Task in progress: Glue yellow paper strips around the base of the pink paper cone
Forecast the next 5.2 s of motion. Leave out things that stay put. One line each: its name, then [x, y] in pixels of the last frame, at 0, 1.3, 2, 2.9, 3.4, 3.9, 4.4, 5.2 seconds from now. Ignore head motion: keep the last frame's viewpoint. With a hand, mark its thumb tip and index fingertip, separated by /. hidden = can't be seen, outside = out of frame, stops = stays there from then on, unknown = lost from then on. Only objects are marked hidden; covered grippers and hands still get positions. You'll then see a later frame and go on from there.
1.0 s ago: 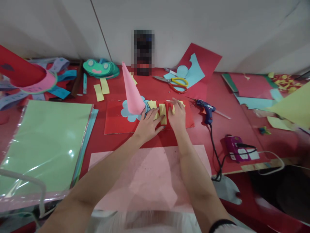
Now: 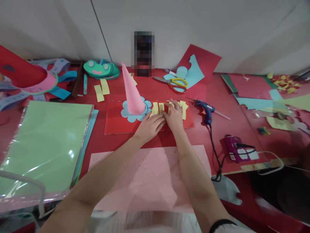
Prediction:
blue hot glue gun: [206, 109] [206, 109] [206, 109] [206, 109] [203, 107] [206, 108] [216, 105] [172, 104]
yellow paper strip: [155, 109] [159, 113] [160, 110] [161, 110] [159, 116] stops
left hand: [161, 123]/[164, 120] [156, 121]/[162, 113] [158, 122]/[163, 114] [162, 125]/[164, 117] [166, 132]/[168, 118] [165, 130]/[167, 119] [150, 124]/[150, 116] [144, 129]/[143, 119]
right hand: [164, 109]/[164, 104] [170, 107]/[170, 102] [172, 108]/[172, 102] [175, 110]/[172, 103] [203, 110]/[203, 105] [206, 111]/[210, 114] [217, 112]/[218, 109] [169, 111]/[176, 106]

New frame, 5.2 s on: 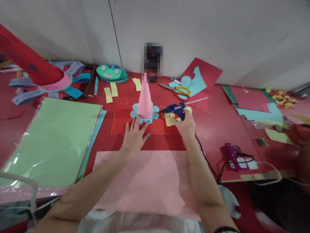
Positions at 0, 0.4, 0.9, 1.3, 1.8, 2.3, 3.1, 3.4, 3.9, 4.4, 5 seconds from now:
blue hot glue gun: [176, 109] [174, 112] [173, 112] [173, 111] [174, 110] [175, 110] [172, 112] [173, 111] [174, 110] [206, 110] [209, 114]
right hand: [173, 116]/[180, 111] [174, 118]/[178, 115] [175, 118]/[177, 113] [177, 118]/[177, 112] [177, 116]/[180, 110] [177, 116]/[181, 111] [175, 117]/[177, 111] [178, 117]/[179, 111] [178, 115]/[180, 109] [205, 114]/[210, 113] [194, 112]/[193, 113]

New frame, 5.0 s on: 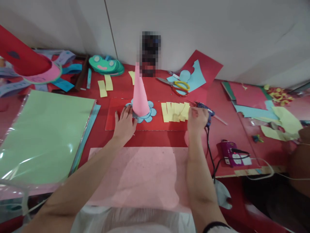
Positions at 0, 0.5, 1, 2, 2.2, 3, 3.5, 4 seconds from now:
right hand: [191, 109]/[190, 109] [165, 119]/[164, 115] [170, 117]/[168, 114] [170, 122]/[167, 122] [172, 123]/[167, 122] [181, 109]/[179, 108] [191, 105]/[195, 107] [192, 105]/[195, 109]

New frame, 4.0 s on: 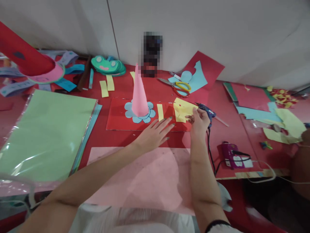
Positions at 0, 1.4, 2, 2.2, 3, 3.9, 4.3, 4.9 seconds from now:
yellow paper strip: [186, 105] [153, 120] [149, 124] [150, 125] [151, 129] stops
left hand: [166, 135]/[172, 124] [133, 120]/[139, 118] [138, 122]/[144, 117] [139, 123]/[145, 118] [140, 123]/[144, 121] [140, 124]/[144, 120] [140, 126]/[144, 120] [137, 123]/[143, 118]
right hand: [193, 106]/[196, 110] [163, 127]/[156, 126] [158, 130]/[152, 133] [158, 131]/[151, 133] [153, 129]/[148, 125] [150, 129]/[147, 124] [149, 129]/[147, 125] [147, 128]/[145, 122]

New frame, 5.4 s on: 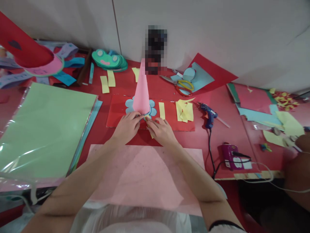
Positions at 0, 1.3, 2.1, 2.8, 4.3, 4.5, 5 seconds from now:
yellow paper strip: [151, 129] [151, 129] [140, 128] stops
left hand: [138, 121]/[145, 117] [142, 128]/[143, 119] [136, 114]/[137, 106] [135, 115]/[137, 106] [138, 115]/[137, 104] [138, 115]/[137, 105] [136, 113]/[134, 103]
right hand: [148, 127]/[146, 122] [150, 128]/[145, 124] [146, 128]/[140, 121] [146, 127]/[139, 119] [153, 121]/[147, 113] [177, 111]/[174, 108] [176, 111]/[174, 109]

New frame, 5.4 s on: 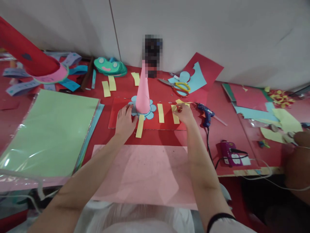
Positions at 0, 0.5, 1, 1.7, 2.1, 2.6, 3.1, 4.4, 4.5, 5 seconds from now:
yellow paper strip: [140, 127] [140, 127] [140, 127] [140, 127] [140, 127] [140, 126] [141, 125] [134, 125] stops
yellow paper strip: [175, 114] [175, 113] [162, 111] [158, 121] [155, 120] [156, 121] [156, 120] [152, 126] stops
left hand: [136, 115]/[134, 105] [134, 115]/[134, 105] [148, 118]/[148, 111] [147, 116]/[153, 114] [143, 115]/[147, 113] [152, 126]/[153, 118] [138, 112]/[136, 101] [137, 111]/[140, 104] stops
right hand: [174, 111]/[175, 106] [171, 110]/[174, 105] [161, 110]/[166, 113] [158, 119]/[163, 117] [158, 119]/[164, 119] [158, 120]/[164, 119] [159, 118]/[163, 122] [159, 127]/[157, 128] [158, 128]/[156, 130] [154, 124]/[148, 119]

